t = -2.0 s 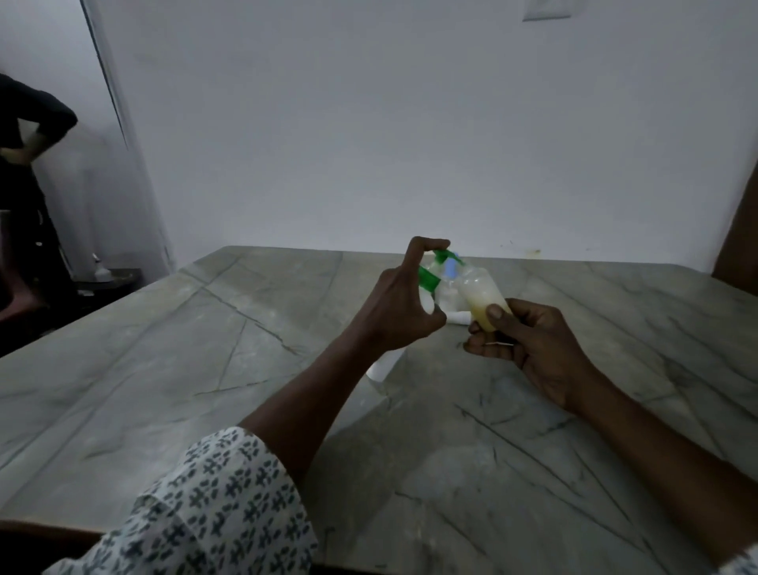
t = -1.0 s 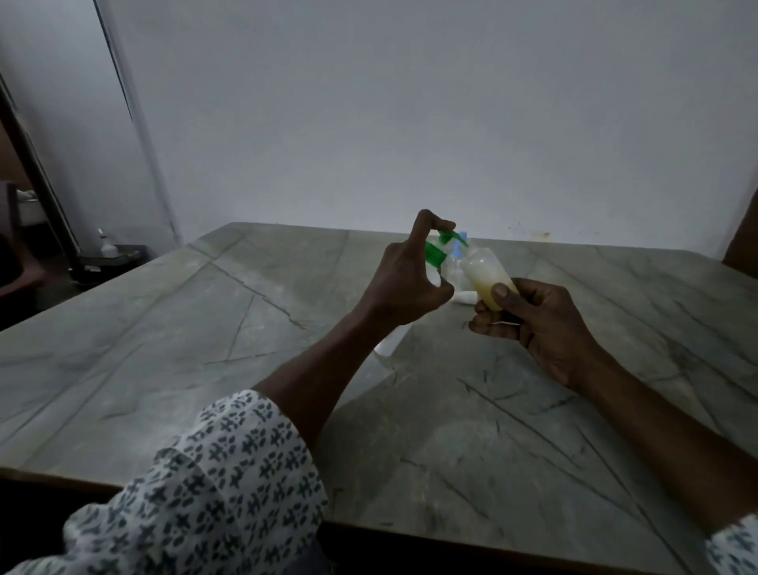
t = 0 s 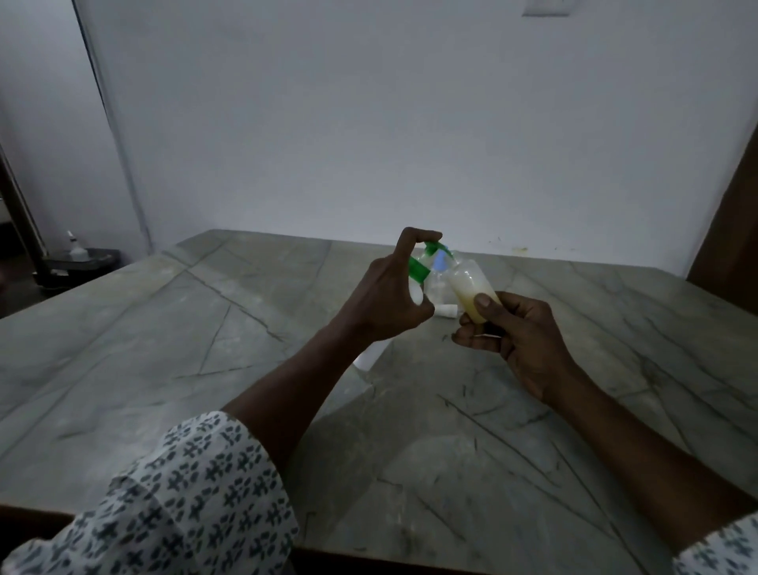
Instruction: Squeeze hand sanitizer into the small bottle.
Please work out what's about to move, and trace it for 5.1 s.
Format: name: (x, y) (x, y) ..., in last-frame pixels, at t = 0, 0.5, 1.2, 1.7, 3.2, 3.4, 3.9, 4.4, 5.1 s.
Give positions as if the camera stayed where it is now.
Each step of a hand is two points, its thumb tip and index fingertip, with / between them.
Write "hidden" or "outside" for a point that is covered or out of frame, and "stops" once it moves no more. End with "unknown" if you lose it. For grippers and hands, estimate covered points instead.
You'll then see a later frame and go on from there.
white pump bottle with green top: (393, 318) (393, 318) (393, 317) (381, 311) (381, 314) (382, 318) (387, 314) (386, 309) (374, 314)
small bottle of yellow liquid: (473, 290) (473, 292) (469, 291) (456, 275) (465, 279) (460, 276) (461, 268) (460, 268) (459, 289)
left hand: (427, 299)/(432, 236) (427, 297)/(430, 239) (428, 297)/(431, 239) (393, 216)/(423, 256) (421, 220)/(410, 292) (423, 221)/(411, 296) (419, 210)/(418, 291) (401, 203)/(416, 275) (420, 225)/(415, 281)
right hand: (482, 300)/(466, 301) (480, 301)/(466, 300) (479, 302)/(463, 301) (464, 287)/(451, 288) (476, 292)/(457, 289) (471, 291)/(456, 281) (468, 283)/(455, 269) (466, 281)/(455, 274) (463, 301)/(454, 295)

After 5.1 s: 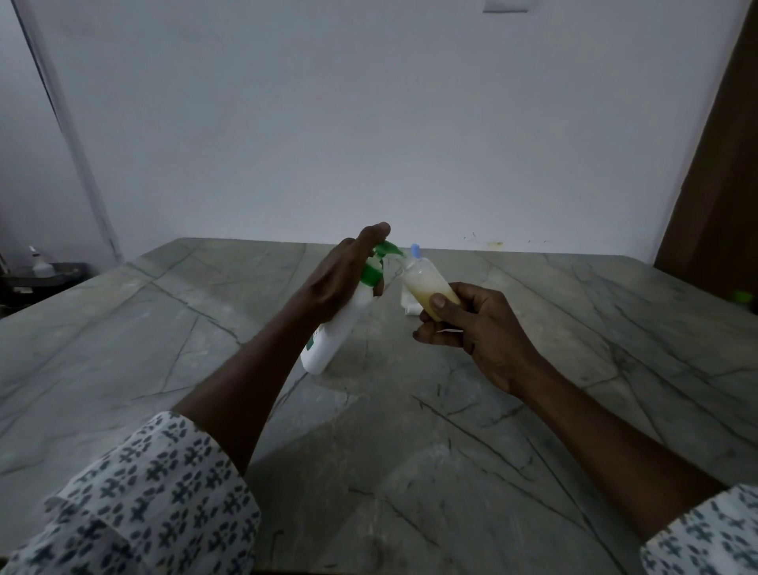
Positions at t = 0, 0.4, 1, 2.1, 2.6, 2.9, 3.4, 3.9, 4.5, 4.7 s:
left hand: (386, 226)/(384, 283) (383, 238)/(383, 283) (383, 241)/(382, 284) (387, 232)/(390, 278) (387, 231)/(385, 287) (386, 239)/(384, 287) (390, 233)/(389, 286) stops
right hand: (433, 300)/(425, 295) (432, 307)/(424, 300) (428, 311)/(418, 304) (428, 306)/(416, 300) (428, 307)/(416, 303) (424, 312)/(414, 306) (425, 311)/(415, 305) (420, 313)/(413, 306) stops

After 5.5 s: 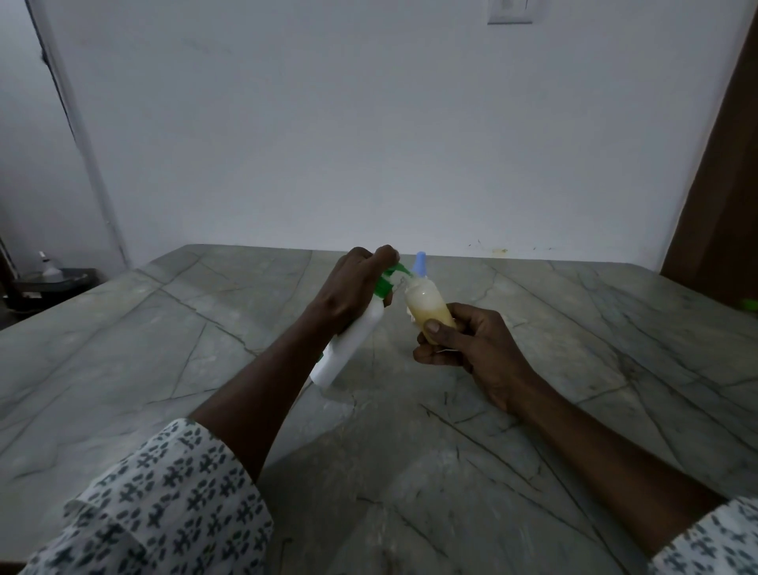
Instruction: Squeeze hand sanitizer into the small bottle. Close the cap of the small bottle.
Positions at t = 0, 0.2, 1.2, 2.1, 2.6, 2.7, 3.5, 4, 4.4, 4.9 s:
white pump bottle with green top: (352, 332) (351, 332) (352, 335) (339, 316) (337, 315) (332, 311) (326, 307) stops
small bottle of yellow liquid: (430, 308) (433, 307) (434, 306) (438, 300) (450, 292) (460, 288) (422, 335) stops
white spray cap: (420, 315) (420, 315) (420, 315) (420, 315) (420, 315) (420, 315) hidden hidden (435, 254) (435, 231)
left hand: (394, 253)/(388, 299) (395, 248)/(391, 299) (404, 245)/(396, 296) (337, 226)/(364, 275) (358, 334)/(358, 281) (353, 326)/(352, 282) (433, 324)/(401, 309) (439, 335)/(415, 319) stops
right hand: (429, 326)/(421, 315) (435, 320)/(427, 311) (432, 322)/(427, 309) (431, 316)/(425, 303) (442, 308)/(442, 295) (452, 304)/(455, 289) (405, 350)/(414, 333) (433, 323)/(431, 313) (441, 267)/(442, 257) (438, 245)/(435, 231)

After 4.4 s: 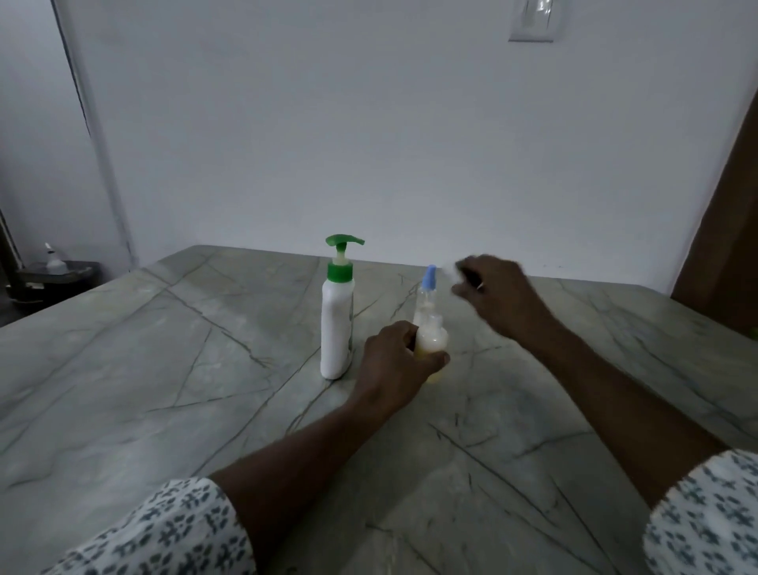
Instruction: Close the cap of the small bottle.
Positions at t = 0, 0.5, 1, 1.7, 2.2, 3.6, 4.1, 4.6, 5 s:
small bottle of yellow liquid: (432, 349) (431, 349) (431, 349) (431, 354) (432, 354) (433, 354) (433, 355) (470, 321) (496, 313)
white spray cap: (452, 272) (458, 250) (437, 299) (438, 307) (438, 308) (439, 310) (438, 311) (480, 280) (504, 278)
left hand: (448, 354)/(425, 338) (449, 354)/(426, 333) (448, 353)/(425, 335) (450, 354)/(425, 341) (451, 354)/(428, 340) (452, 356)/(427, 339) (454, 357)/(427, 344) (427, 355)/(411, 328) (411, 342)/(409, 328)
right hand: (455, 284)/(456, 274) (456, 262)/(452, 248) (436, 312)/(435, 290) (423, 324)/(435, 309) (434, 318)/(437, 310) (438, 320)/(435, 306) (432, 321)/(436, 320) (472, 287)/(478, 292) (496, 284)/(508, 300)

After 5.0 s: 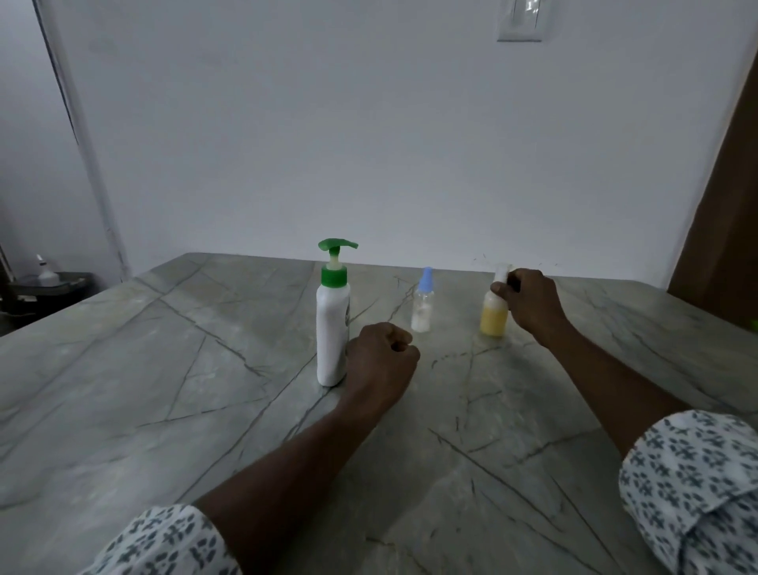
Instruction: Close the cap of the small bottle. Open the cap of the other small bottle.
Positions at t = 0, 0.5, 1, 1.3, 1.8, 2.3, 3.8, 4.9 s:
small clear bottle: (423, 312) (423, 312) (420, 312) (423, 306) (431, 353) (429, 356) (429, 357) (427, 350)
blue spray cap: (426, 280) (426, 280) (425, 281) (429, 269) (433, 315) (432, 316) (431, 315) (465, 272)
left hand: (409, 345)/(406, 331) (412, 346)/(411, 335) (411, 343)/(411, 334) (421, 335)/(400, 318) (450, 364)/(426, 352) stops
right hand: (493, 283)/(505, 300) (499, 296)/(510, 292) (405, 306)/(429, 310) (411, 298)/(425, 297) (412, 348)/(423, 345) (423, 323)/(430, 324) (414, 327)/(435, 323) (463, 274)/(471, 288)

